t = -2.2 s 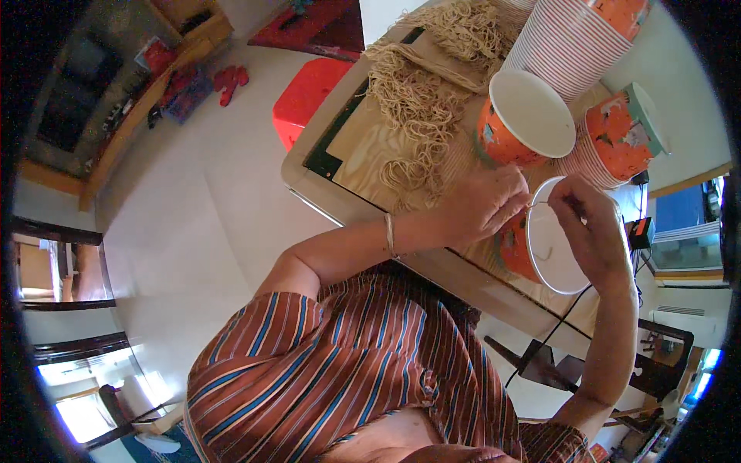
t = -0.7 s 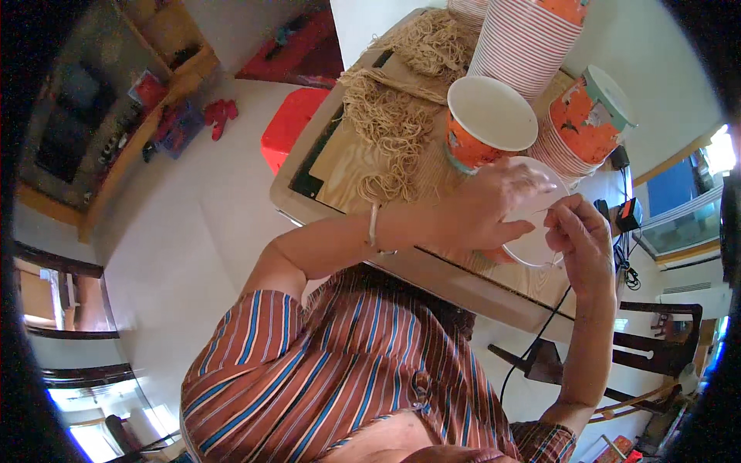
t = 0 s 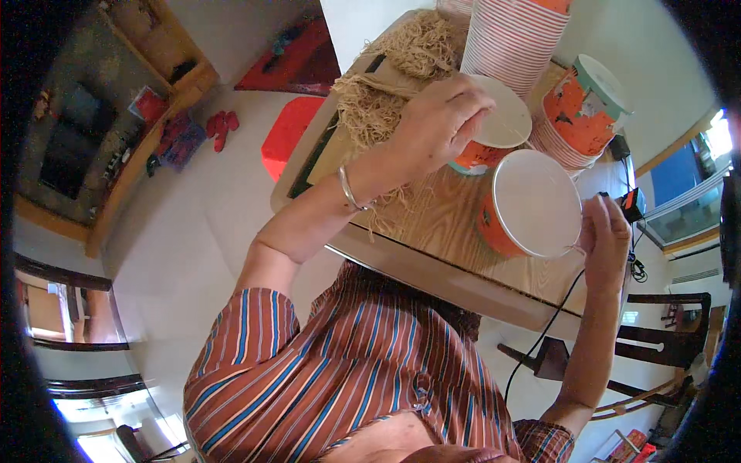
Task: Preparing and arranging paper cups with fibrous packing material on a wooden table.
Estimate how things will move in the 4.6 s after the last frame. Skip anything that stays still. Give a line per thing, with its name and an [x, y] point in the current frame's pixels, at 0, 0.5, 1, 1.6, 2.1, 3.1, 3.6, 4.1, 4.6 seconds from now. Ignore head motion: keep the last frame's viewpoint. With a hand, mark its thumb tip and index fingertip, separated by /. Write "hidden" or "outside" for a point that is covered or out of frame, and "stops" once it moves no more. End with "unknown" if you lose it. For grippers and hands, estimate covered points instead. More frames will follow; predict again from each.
orange paper cup: [529, 207] [535, 211] [535, 221] stops
piece of twine: [556, 247] [543, 212] [528, 209] [516, 199] [516, 202] [531, 195] [525, 202] stops
left hand: [483, 119]/[490, 107] [502, 208]/[510, 200] [516, 213]/[517, 204] [505, 197]/[504, 190] [511, 200]/[506, 187] [531, 187]/[508, 204] [521, 189]/[509, 199] [517, 197]/[513, 198] [507, 205]/[505, 200]
right hand: [595, 199]/[588, 216] [594, 220]/[596, 217] [524, 224]/[527, 201] [549, 208]/[550, 194] [514, 203]/[519, 183] [529, 205]/[529, 208] [530, 207]/[536, 207] [535, 203]/[534, 204] [526, 213]/[533, 210]

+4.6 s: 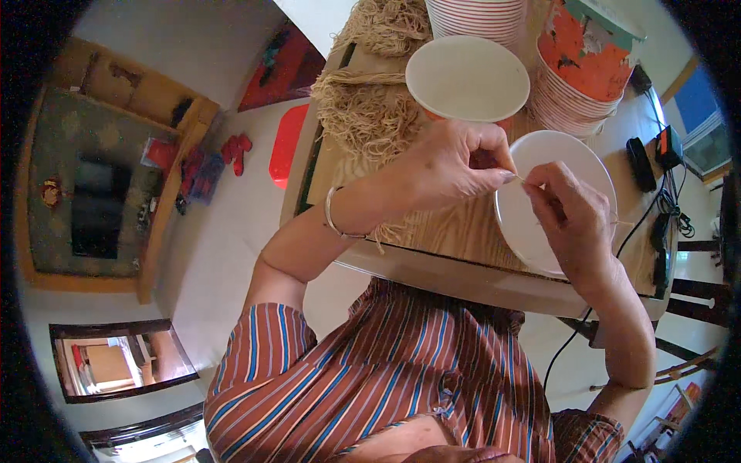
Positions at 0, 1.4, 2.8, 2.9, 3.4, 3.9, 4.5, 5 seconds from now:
piece of twine: [522, 179] [515, 195] [506, 190] [506, 190] [500, 183] [511, 157] [523, 141] [515, 153]
left hand: [508, 183]/[504, 178] [487, 192]/[494, 177] [485, 194]/[493, 182] [485, 193]/[496, 182] [467, 171]/[470, 167] [503, 136]/[508, 131] [534, 142]/[536, 134] [503, 162]/[508, 148]
right hand: [531, 189]/[539, 185] [521, 201]/[519, 209] [510, 194]/[512, 204] [509, 191]/[511, 202] [505, 200]/[507, 199] [507, 185]/[503, 193] [519, 177]/[511, 149] [522, 150]/[529, 170]

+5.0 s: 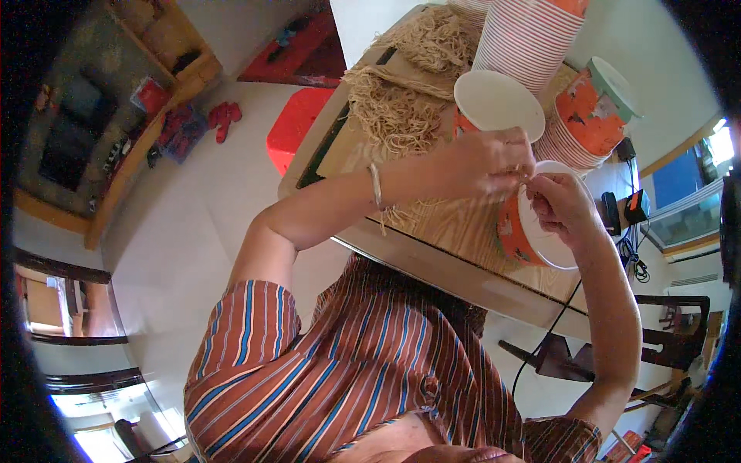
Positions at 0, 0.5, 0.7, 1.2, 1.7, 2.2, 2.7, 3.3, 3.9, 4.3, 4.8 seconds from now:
piece of twine: [529, 179] [530, 198] [528, 196] [525, 189] [530, 185] [530, 183] [532, 190] [530, 191] [527, 191] [530, 192] [532, 196]
left hand: [521, 183]/[528, 173] [519, 211]/[523, 205] [517, 208]/[519, 202] [518, 186]/[520, 182] [525, 188]/[523, 186] [521, 187]/[525, 185] [524, 191]/[525, 183] [523, 194]/[524, 194] [519, 181]/[525, 185] [524, 195]/[526, 194] [524, 201]/[526, 195]
right hand: [532, 179]/[534, 196] [532, 185]/[530, 201] [531, 190]/[527, 201] [528, 197]/[529, 201] [534, 193]/[537, 187] [535, 194]/[538, 191] [534, 192]/[534, 196] [535, 188]/[532, 191] [532, 200]/[536, 199] [534, 198]/[540, 198] [536, 194]/[538, 195]

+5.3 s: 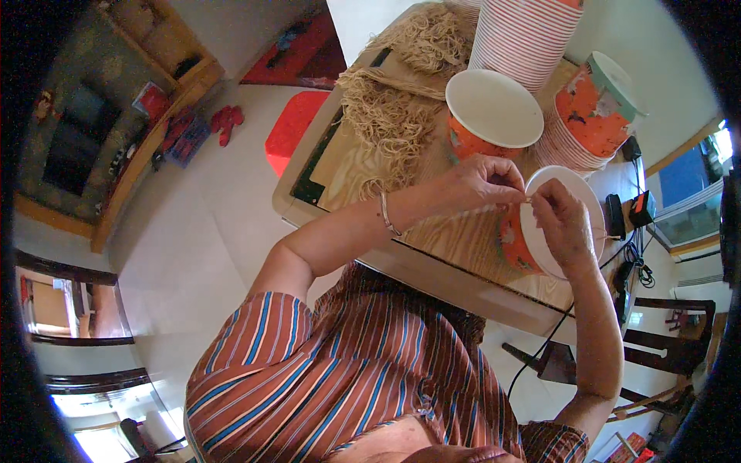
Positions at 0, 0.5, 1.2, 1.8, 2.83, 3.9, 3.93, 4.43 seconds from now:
left hand: [521, 200]/[519, 197] [512, 195]/[512, 196] [506, 207]/[504, 196] [506, 210]/[508, 198] [520, 209]/[520, 204] [514, 205]/[511, 188] [515, 207]/[514, 192] [511, 222]/[509, 211]
right hand: [536, 199]/[536, 203] [539, 202]/[541, 202] [535, 197]/[534, 200] [530, 202]/[531, 200] [551, 209]/[555, 208] stops

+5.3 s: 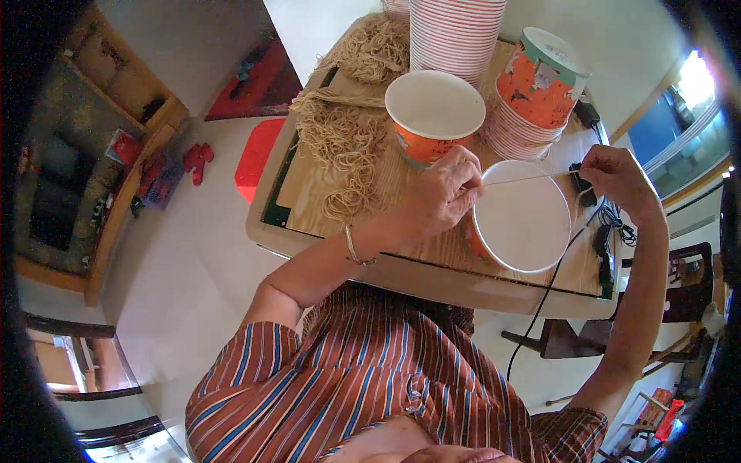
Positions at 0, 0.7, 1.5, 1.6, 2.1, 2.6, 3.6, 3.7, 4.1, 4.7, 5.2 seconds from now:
orange paper cup: [519, 218] [520, 225] [525, 230] [526, 231] [582, 202] outside [565, 48] [565, 49] [559, 62] [555, 72] [553, 77]
piece of twine: [544, 176] [552, 181] [574, 246] [573, 246] hidden hidden hidden hidden [538, 115] [535, 124] [532, 130]
left hand: [479, 191]/[473, 185] [464, 179]/[464, 174] [493, 197]/[481, 197] [492, 197]/[480, 197] [537, 170]/[526, 172] outside [503, 64]/[513, 58] [501, 66]/[512, 61] [498, 85]/[511, 79] [491, 96]/[508, 92] [492, 99]/[503, 94]
right hand: [582, 171]/[587, 176] [546, 191]/[541, 192] [575, 240]/[579, 248] [575, 240]/[579, 248] [624, 227]/[625, 230] [642, 50]/[641, 44] [582, 90]/[585, 79] [582, 91]/[586, 79] [581, 99]/[583, 88] [578, 106]/[578, 100] [576, 112]/[576, 104]

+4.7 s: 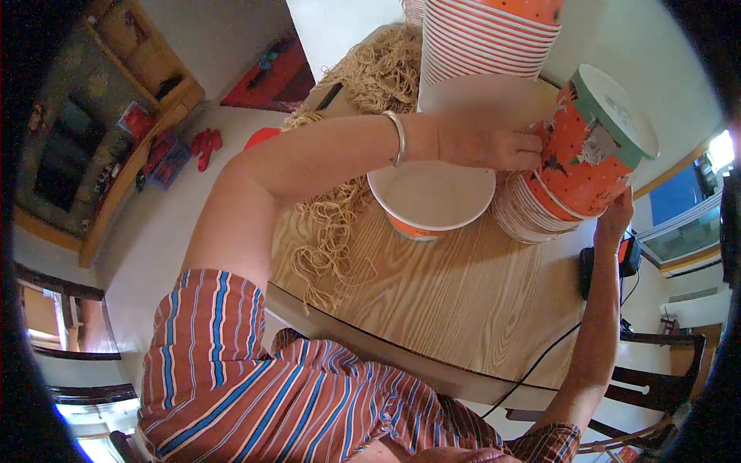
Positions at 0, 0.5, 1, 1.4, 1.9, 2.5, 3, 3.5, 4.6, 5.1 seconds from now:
orange paper cup: [431, 193] [431, 193] [431, 193] [431, 193] [431, 193] [425, 197] [457, 243] [488, 288] [439, 300] [439, 300]
left hand: [509, 163]/[532, 162] [509, 167]/[524, 163] [506, 169]/[522, 168] [503, 176]/[517, 172] [448, 271]/[435, 255] [391, 230]/[402, 206] [391, 295]/[407, 292] [338, 311]/[343, 301] [304, 294]/[313, 289] [304, 269]/[307, 264]
right hand: [609, 180]/[611, 172] [605, 184]/[607, 174] [605, 190]/[607, 175] [605, 194]/[605, 183] [543, 235]/[540, 205] [518, 249]/[517, 229] [495, 294]/[495, 280] [535, 308]/[533, 321] [374, 370]/[372, 360] [359, 359]/[359, 350]

